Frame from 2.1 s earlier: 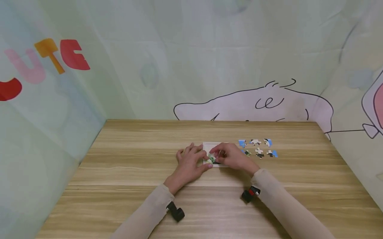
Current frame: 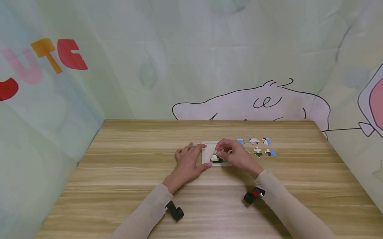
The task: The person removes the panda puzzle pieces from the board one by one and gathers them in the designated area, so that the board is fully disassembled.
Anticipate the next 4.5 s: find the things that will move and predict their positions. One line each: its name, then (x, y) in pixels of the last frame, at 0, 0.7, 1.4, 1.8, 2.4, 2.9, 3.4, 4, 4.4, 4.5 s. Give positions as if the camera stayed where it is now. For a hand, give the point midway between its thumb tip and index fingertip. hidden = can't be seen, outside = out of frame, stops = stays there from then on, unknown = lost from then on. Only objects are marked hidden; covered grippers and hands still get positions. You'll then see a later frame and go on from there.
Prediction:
light green panda corner puzzle piece: (215, 157) (232, 161) (247, 167) stops
right hand: (209, 152) (226, 155) (239, 160) (239, 160) (229, 157) (214, 157) stops

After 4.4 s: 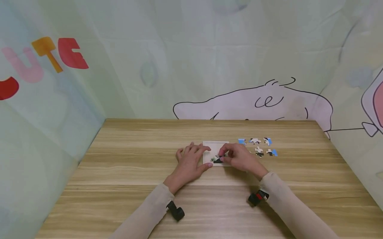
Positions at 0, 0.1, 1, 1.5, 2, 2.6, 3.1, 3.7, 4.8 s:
black and white panda edge puzzle piece: (217, 159) (217, 159) (238, 157) (257, 161) (263, 165) stops
right hand: (213, 157) (213, 157) (234, 154) (251, 157) (256, 161) (254, 159) (236, 152) (218, 155) (223, 152)

